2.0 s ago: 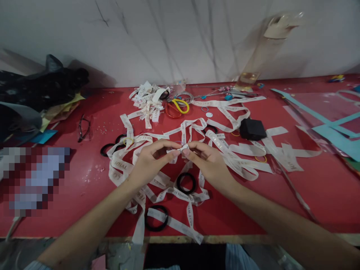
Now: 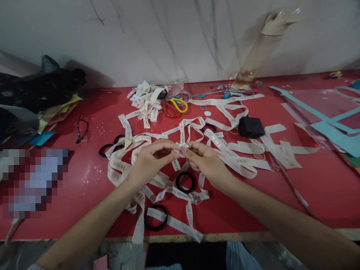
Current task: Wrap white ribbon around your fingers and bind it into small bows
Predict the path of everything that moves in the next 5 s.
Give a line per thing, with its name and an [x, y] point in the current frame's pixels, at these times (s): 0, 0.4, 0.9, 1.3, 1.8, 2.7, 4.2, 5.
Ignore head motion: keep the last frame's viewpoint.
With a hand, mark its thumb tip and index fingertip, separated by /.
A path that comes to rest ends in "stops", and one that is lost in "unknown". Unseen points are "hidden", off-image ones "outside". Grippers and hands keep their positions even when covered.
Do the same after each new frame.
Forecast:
left hand: [180, 153]/[180, 149] [178, 152]/[179, 144] [177, 152]/[178, 146] [170, 151]/[176, 149] [172, 157]/[177, 153] [168, 152]/[174, 149] [173, 149]/[175, 143] [166, 145]/[170, 139]
right hand: [180, 147]/[184, 156] [180, 151]/[180, 154] [180, 150]/[182, 156] [179, 152]/[183, 158] [180, 156]/[179, 158] [178, 160]/[176, 158] [180, 149]/[185, 153] [178, 156]/[181, 151]

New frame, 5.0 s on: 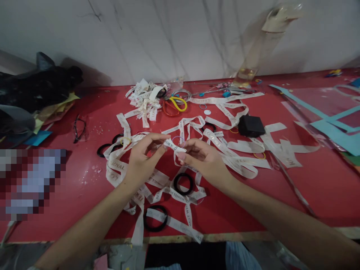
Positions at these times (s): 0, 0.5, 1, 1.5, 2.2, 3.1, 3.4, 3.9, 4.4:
small white printed ribbon bow: [175, 149] [175, 151] [176, 153] [177, 157] [177, 157] [175, 157] [175, 158] [178, 156] [181, 158]
left hand: [165, 145]/[170, 138] [165, 147]/[169, 140] [166, 149]/[168, 147] [167, 152]/[172, 150] [169, 152]/[175, 152] [165, 150]/[172, 149] [167, 152]/[175, 150] [172, 153]/[175, 150] [174, 156]/[176, 146]

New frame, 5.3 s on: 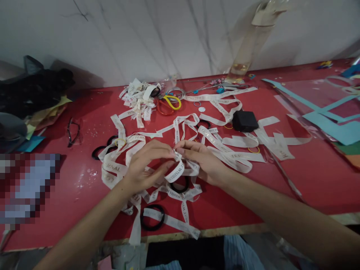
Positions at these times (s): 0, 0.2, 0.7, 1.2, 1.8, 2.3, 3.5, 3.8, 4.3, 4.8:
small white printed ribbon bow: [178, 163] [181, 166] [180, 162] [181, 159] [180, 159] [180, 158] [178, 155] [178, 157] [179, 160] [180, 160]
left hand: [171, 163]/[176, 156] [174, 165]/[179, 164] [172, 165]/[175, 165] [170, 166]/[174, 168] [168, 167]/[171, 171] [172, 166]/[175, 167] [170, 156]/[169, 155] [172, 162]/[167, 162] [175, 168]/[167, 166] [174, 162]/[171, 164]
right hand: [176, 150]/[175, 151] [174, 152]/[175, 154] [174, 151]/[176, 156] [171, 162]/[175, 152] [172, 162]/[176, 152] [172, 158]/[173, 155] [172, 158]/[173, 149] [171, 161]/[171, 150] [170, 163]/[174, 157] [172, 160]/[174, 156]

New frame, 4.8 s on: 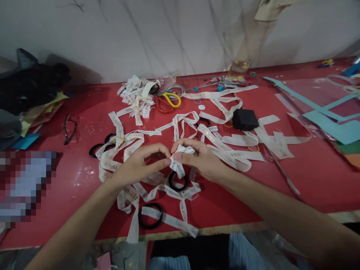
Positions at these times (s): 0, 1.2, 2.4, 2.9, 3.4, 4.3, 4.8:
small white printed ribbon bow: [179, 159] [179, 168] [175, 157] [174, 155] [174, 154] [169, 149] [169, 153]
left hand: [173, 160]/[170, 163] [170, 170]/[168, 171] [169, 152]/[167, 153] [169, 150]/[167, 152] [167, 146]/[170, 148] [169, 148]/[168, 149] [167, 150]/[168, 149]
right hand: [171, 159]/[173, 155] [172, 173]/[172, 165] [170, 156]/[172, 148] [168, 160]/[171, 148] [170, 156]/[171, 146] [171, 151]/[176, 147] [177, 146]/[173, 143]

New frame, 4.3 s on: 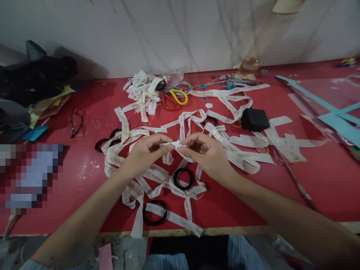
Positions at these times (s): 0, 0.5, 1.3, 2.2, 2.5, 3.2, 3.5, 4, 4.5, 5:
small white printed ribbon bow: [176, 147] [176, 151] [174, 172] [172, 182] [173, 182] [173, 170] [173, 167] [174, 163] [175, 160] [177, 154]
left hand: [176, 146]/[174, 147] [175, 147]/[174, 147] [177, 161]/[176, 167] [178, 174]/[171, 180] [178, 174]/[172, 180] [174, 164]/[174, 163] [174, 161]/[173, 161] [175, 158]/[173, 157] [177, 154]/[173, 154] [178, 146]/[175, 150]
right hand: [178, 149]/[182, 145] [184, 143]/[180, 140] [179, 174]/[181, 164] [178, 180]/[181, 178] [179, 180]/[183, 177] [176, 167]/[177, 167] [175, 164]/[177, 165] [178, 162]/[177, 160] [178, 161]/[179, 154] [179, 155]/[181, 151]

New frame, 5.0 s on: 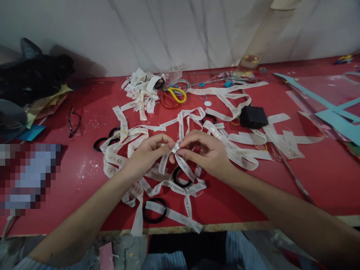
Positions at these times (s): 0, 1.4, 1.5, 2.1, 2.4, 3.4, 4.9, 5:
small white printed ribbon bow: [176, 151] [175, 143] [176, 142] [181, 146] [182, 147] [183, 151] [182, 153] [181, 154]
left hand: [177, 144]/[174, 148] [174, 142]/[174, 137] [176, 144]/[175, 136] [175, 145]/[174, 144] [176, 149]/[172, 146] [179, 156]/[175, 158] [172, 143]/[173, 143] [174, 146]/[175, 146]
right hand: [178, 153]/[180, 149] [179, 147]/[183, 140] [177, 152]/[181, 136] [179, 144]/[182, 137] [180, 143]/[181, 137] [173, 151]/[177, 147] [175, 148]/[179, 153] [175, 151]/[183, 157]

